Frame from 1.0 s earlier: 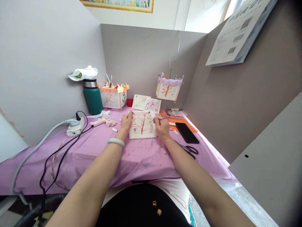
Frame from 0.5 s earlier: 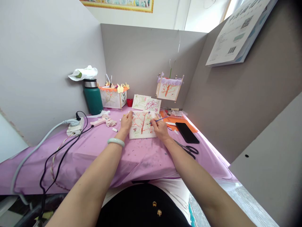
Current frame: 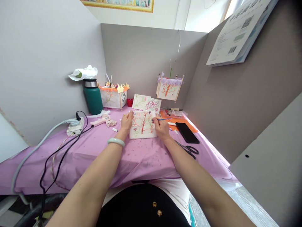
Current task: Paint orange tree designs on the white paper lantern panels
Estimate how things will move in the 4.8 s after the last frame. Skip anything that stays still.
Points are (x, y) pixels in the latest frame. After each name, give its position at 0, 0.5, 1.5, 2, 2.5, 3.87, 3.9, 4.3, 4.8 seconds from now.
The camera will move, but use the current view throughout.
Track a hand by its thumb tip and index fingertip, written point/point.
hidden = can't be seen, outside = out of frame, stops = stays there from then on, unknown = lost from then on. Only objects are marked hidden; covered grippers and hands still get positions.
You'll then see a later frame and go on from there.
thin blue paintbrush: (161, 120) (162, 120) (160, 122) (161, 122) (158, 124) stops

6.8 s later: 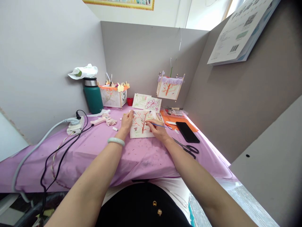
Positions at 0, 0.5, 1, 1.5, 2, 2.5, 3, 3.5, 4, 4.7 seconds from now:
thin blue paintbrush: (156, 125) (156, 125) (156, 122) (156, 122) (158, 123) (159, 122) (158, 123) (157, 123) (160, 122) (166, 117)
left hand: (133, 111)/(133, 118) (133, 111)/(133, 118) (133, 111)/(133, 118) (133, 111)/(133, 118) (133, 111)/(133, 118) (133, 111)/(133, 118) (135, 112)/(135, 118) (144, 121)/(144, 119) (143, 119)/(143, 118) (142, 118)/(143, 117)
right hand: (148, 123)/(145, 122) (148, 123)/(145, 122) (149, 122)/(146, 123) (148, 123)/(145, 127) (150, 121)/(147, 122) (152, 120)/(149, 118) (149, 123)/(146, 123) (149, 123)/(146, 124) (151, 121)/(148, 121) (158, 116)/(153, 118)

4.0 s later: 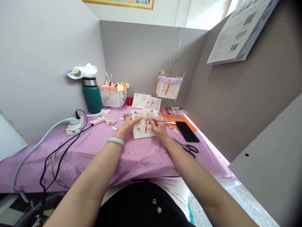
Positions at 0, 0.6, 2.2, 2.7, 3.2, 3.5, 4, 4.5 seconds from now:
thin blue paintbrush: (159, 121) (165, 117) (169, 116) (163, 118) (162, 118) stops
right hand: (151, 120)/(148, 120) (157, 115)/(153, 117) (159, 115)/(158, 117) (155, 118)/(154, 119) (154, 119)/(153, 119) stops

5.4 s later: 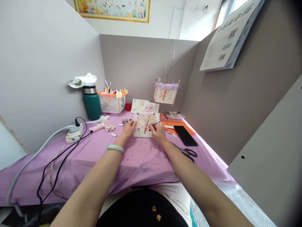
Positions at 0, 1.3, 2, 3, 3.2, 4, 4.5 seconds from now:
white paper panel with orange tree: (146, 125) (146, 125) (146, 125) (146, 125) (144, 124) (124, 108) (122, 110)
thin blue paintbrush: (157, 123) (157, 124) (167, 126) (161, 126) (161, 125) (148, 119) (139, 121)
left hand: (136, 122)/(135, 127) (136, 122)/(136, 126) (135, 122)/(135, 126) (135, 122)/(136, 125) (133, 121)/(134, 123) (115, 117)/(117, 120) (113, 118)/(116, 120)
right hand: (150, 125)/(148, 127) (153, 123)/(150, 122) (163, 118)/(161, 117) (158, 121)/(156, 122) (157, 121)/(156, 120) (145, 120)/(143, 121) (135, 121)/(134, 119)

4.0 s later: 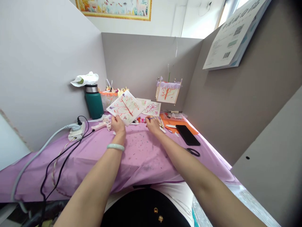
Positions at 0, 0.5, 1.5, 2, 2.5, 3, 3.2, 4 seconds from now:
white paper panel with orange tree: (126, 107) (124, 109) (125, 110) (129, 110) (133, 112) (131, 112) (132, 113) (135, 114)
thin blue paintbrush: (150, 119) (140, 120) (150, 119) (149, 123) (157, 117) (154, 120) (154, 120) (160, 118)
left hand: (116, 116)/(119, 119) (115, 117)/(118, 119) (116, 117)/(120, 120) (120, 116)/(123, 118) (123, 117)/(125, 119) (121, 117)/(124, 120) (122, 117)/(125, 120) (123, 117)/(126, 119)
right hand: (146, 119)/(145, 120) (137, 121)/(136, 118) (145, 120)/(145, 120) (146, 125)/(145, 125) (154, 118)/(153, 119) (150, 121)/(149, 122) (150, 121)/(149, 123) (157, 117)/(155, 120)

